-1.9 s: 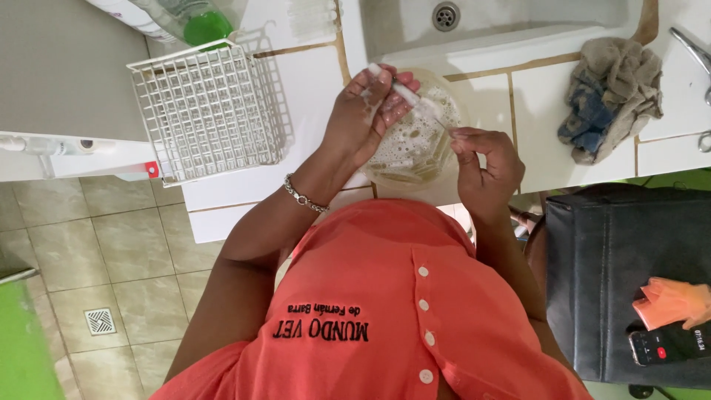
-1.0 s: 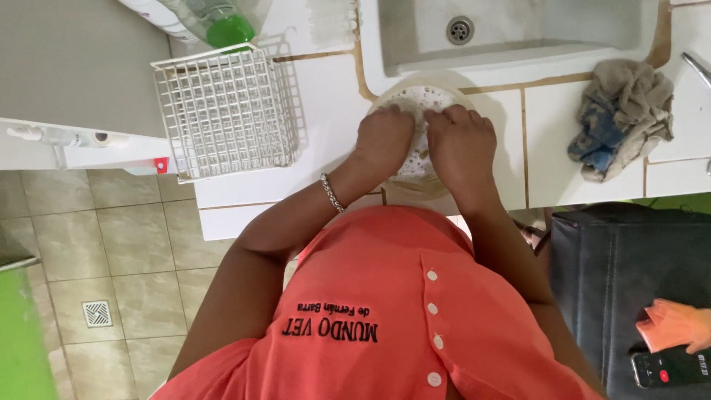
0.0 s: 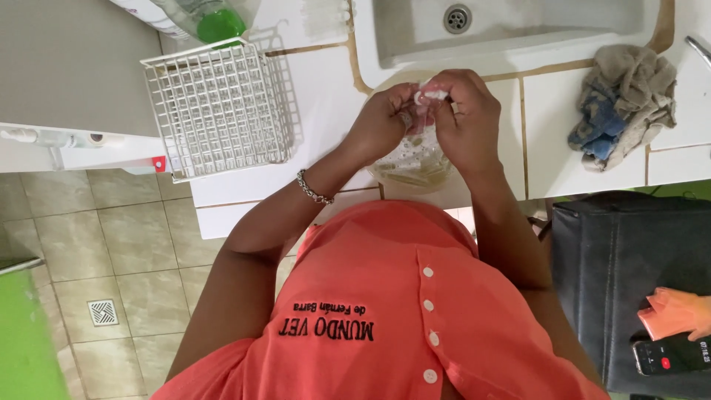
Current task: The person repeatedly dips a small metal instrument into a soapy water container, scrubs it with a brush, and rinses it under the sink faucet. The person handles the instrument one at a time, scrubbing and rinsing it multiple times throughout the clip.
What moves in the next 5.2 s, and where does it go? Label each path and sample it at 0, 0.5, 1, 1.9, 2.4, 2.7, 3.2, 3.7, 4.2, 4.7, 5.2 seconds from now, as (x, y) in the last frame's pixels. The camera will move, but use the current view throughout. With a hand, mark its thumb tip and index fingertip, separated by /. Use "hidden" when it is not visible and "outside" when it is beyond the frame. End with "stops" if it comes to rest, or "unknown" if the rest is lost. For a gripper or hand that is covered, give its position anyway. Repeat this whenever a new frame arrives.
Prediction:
small white gauze wad: (435, 97) (450, 110) (433, 115) hidden hidden (395, 88) (436, 91) (433, 94) (433, 96) hidden hidden
small clear test tube: (420, 100) (433, 110) (347, 140) (197, 191) (225, 160) (386, 92) (388, 20) hidden hidden hidden hidden
left hand: (407, 113)/(428, 115) (430, 115)/(438, 106) (393, 115)/(396, 122) (199, 205)/(196, 187) (244, 147)/(235, 137) (389, 100)/(386, 81) (372, 36)/(368, 31) outside outside outside (379, 50)/(386, 37)
right hand: (442, 99)/(429, 87) (449, 108)/(450, 101) (437, 122)/(432, 105) (201, 184)/(190, 179) (236, 146)/(228, 136) (398, 91)/(405, 80) (449, 93)/(453, 86) (453, 99)/(453, 91) (454, 100)/(453, 91) outside (421, 64)/(420, 54)

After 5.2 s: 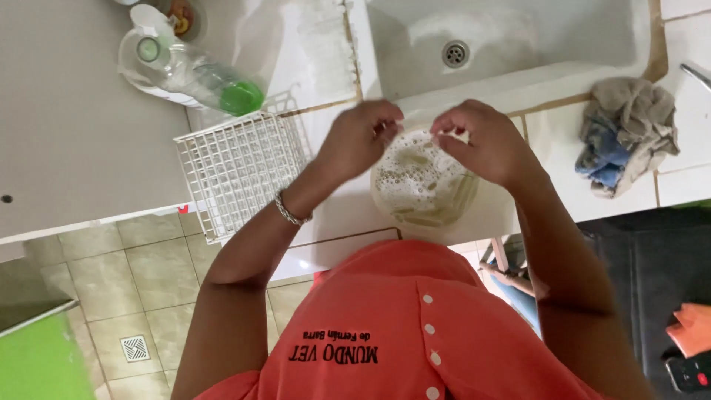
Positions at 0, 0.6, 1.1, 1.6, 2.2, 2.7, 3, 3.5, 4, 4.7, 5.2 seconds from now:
thin tube brush with black tip: hidden (452, 179) (462, 186) (476, 179) (490, 193) (476, 195) (477, 190) (456, 178) (469, 188) (470, 187) (459, 192)
small clear test tube: hidden hidden hidden (421, 154) (421, 160) (422, 156) (428, 158) (441, 163) (457, 182) (458, 181) (411, 173)
left hand: (397, 128)/(403, 116) (407, 172)/(411, 171) (422, 165)/(427, 162) (421, 146)/(432, 143) (426, 152)/(433, 150) (416, 148)/(424, 147) (425, 146)/(430, 148) (431, 155)/(441, 154) (457, 187)/(465, 175) (454, 184)/(461, 176) (408, 168)/(417, 148)
right hand: (438, 142)/(436, 130) (472, 182)/(477, 178) (487, 185)/(487, 182) (520, 188)/(516, 191) (542, 204)/(542, 202) (521, 210)/(520, 209) (517, 209)/(517, 208) (499, 196)/(493, 200) (502, 194)/(501, 200) (504, 187)/(502, 192) (478, 199)/(480, 197)

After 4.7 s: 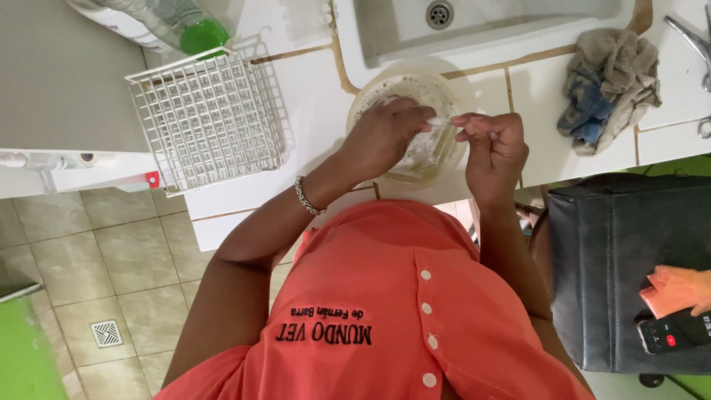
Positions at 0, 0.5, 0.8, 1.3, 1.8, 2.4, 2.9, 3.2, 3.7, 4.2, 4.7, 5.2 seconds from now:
small white gauze wad: hidden hidden hidden (406, 108) (404, 109) (441, 94) (427, 93) (431, 87) (447, 99) (455, 96) (435, 106) (414, 108)
small clear test tube: (430, 120) (381, 115) (384, 115) (388, 114) (393, 114) (413, 105) (408, 109) (406, 98) (411, 96) (416, 95) (406, 100) (396, 104)
left hand: (426, 124)/(433, 115) (378, 108)/(388, 87) (387, 117)/(393, 109) (381, 119)/(386, 113) (387, 122)/(411, 121) (401, 118)/(407, 119) (407, 118)/(414, 109) (385, 110)/(395, 102) (374, 114)/(380, 126) (391, 113)/(387, 111) (399, 109)/(404, 97) (399, 113)/(407, 104)
right hand: (477, 120)/(475, 126) (451, 138)/(452, 136) (429, 115)/(429, 102) (407, 113)/(400, 97) (425, 111)/(409, 98) (432, 98)/(440, 74) (445, 92)/(415, 83) (442, 84)/(424, 79) (431, 97)/(428, 87) (443, 97)/(439, 86) (428, 107)/(422, 96) (419, 112)/(417, 98)

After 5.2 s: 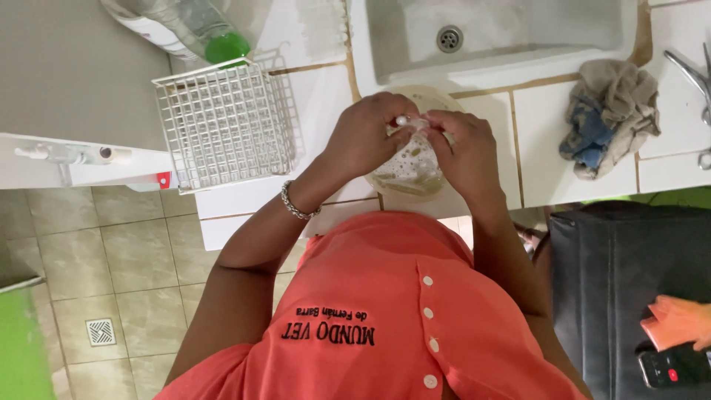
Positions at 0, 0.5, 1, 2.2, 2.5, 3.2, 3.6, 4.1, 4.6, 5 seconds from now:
small white gauze wad: (422, 126) (425, 120) (426, 122) (424, 118) (424, 117) (419, 122) (422, 131) (437, 141) stops
small clear test tube: (405, 121) (372, 50) hidden hidden hidden hidden hidden hidden hidden hidden
left hand: (408, 129)/(416, 121) (339, 52)/(357, 52) (299, 25)/(310, 25) (394, 146)/(391, 144) (392, 129)/(392, 122) (378, 119)/(388, 111) (376, 113)/(391, 107) (389, 124)/(400, 114) (397, 130)/(404, 123) (393, 130)/(402, 129)
right hand: (428, 129)/(426, 116) (435, 132)/(439, 117) (438, 133)/(438, 121) (432, 140)/(439, 125) (433, 125)/(439, 129) (439, 128)/(436, 115) (433, 137)/(426, 118) (443, 131)/(448, 120) (468, 125)/(481, 115) (479, 111)/(485, 98)

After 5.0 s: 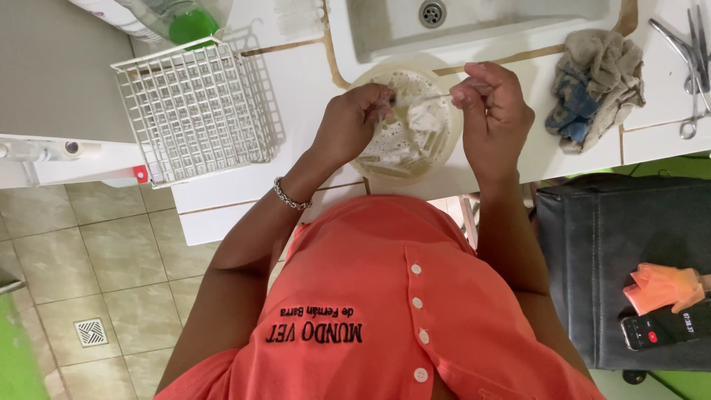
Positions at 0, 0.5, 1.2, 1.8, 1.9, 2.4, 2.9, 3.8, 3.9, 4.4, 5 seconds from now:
thin tube brush with black tip: (427, 98) (429, 103) (415, 106) (416, 106) (409, 108) (425, 85) hidden hidden hidden hidden hidden
small white gauze wad: (423, 118) (423, 118) (423, 118) (423, 118) (423, 118) (423, 118) (416, 118) (404, 115) (406, 112) (406, 118) (413, 113)
left hand: (377, 109)/(387, 107) (389, 114)/(402, 103) (390, 116)/(401, 91) (387, 118)/(400, 90) (394, 119)/(405, 92) (363, 118)/(378, 102) (381, 97)/(392, 100) (385, 104)/(402, 90) (389, 106)/(404, 92) (400, 120)/(394, 100) (340, 61)/(362, 54)
right hand: (466, 84)/(472, 69) (464, 84)/(472, 65) (440, 89)/(442, 68) (437, 89)/(441, 68) (418, 101)/(418, 82) (455, 72)/(457, 60) (416, 126)/(418, 107) (405, 114)/(398, 109) (412, 111)/(401, 106) (408, 122)/(407, 103) (412, 111)/(416, 96)

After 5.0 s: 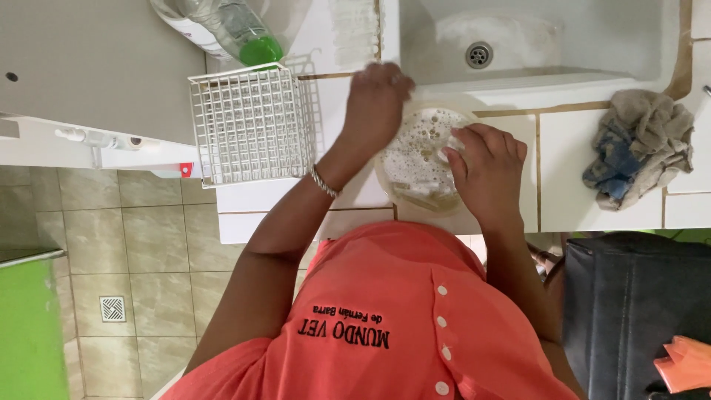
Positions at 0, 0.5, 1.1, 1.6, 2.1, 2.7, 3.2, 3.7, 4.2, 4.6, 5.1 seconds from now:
thin tube brush with black tip: hidden hidden hidden hidden hidden (475, 143) (478, 143) (467, 135) (485, 147) (458, 142) (466, 144)
small clear test tube: hidden hidden hidden hidden hidden hidden hidden (447, 158) (437, 144) (441, 144) (434, 146)
left hand: (386, 95)/(408, 91) (343, 47)/(352, 47) (352, 92)/(357, 90) (416, 147)/(418, 140) (432, 137)/(434, 136) (409, 172)/(413, 162) (405, 179)/(408, 177) (460, 162)/(462, 149) (446, 149)/(445, 138) (449, 151)/(448, 142) (434, 149)/(438, 148)
right hand: (449, 149)/(454, 135) (455, 152)/(455, 142) (453, 153)/(453, 144) (467, 154)/(466, 151) (459, 146)/(462, 143) (477, 142)/(492, 146) (511, 148)/(508, 151) (504, 144)/(511, 149) (525, 146)/(533, 147) (474, 141)/(477, 149) (500, 136)/(497, 141)

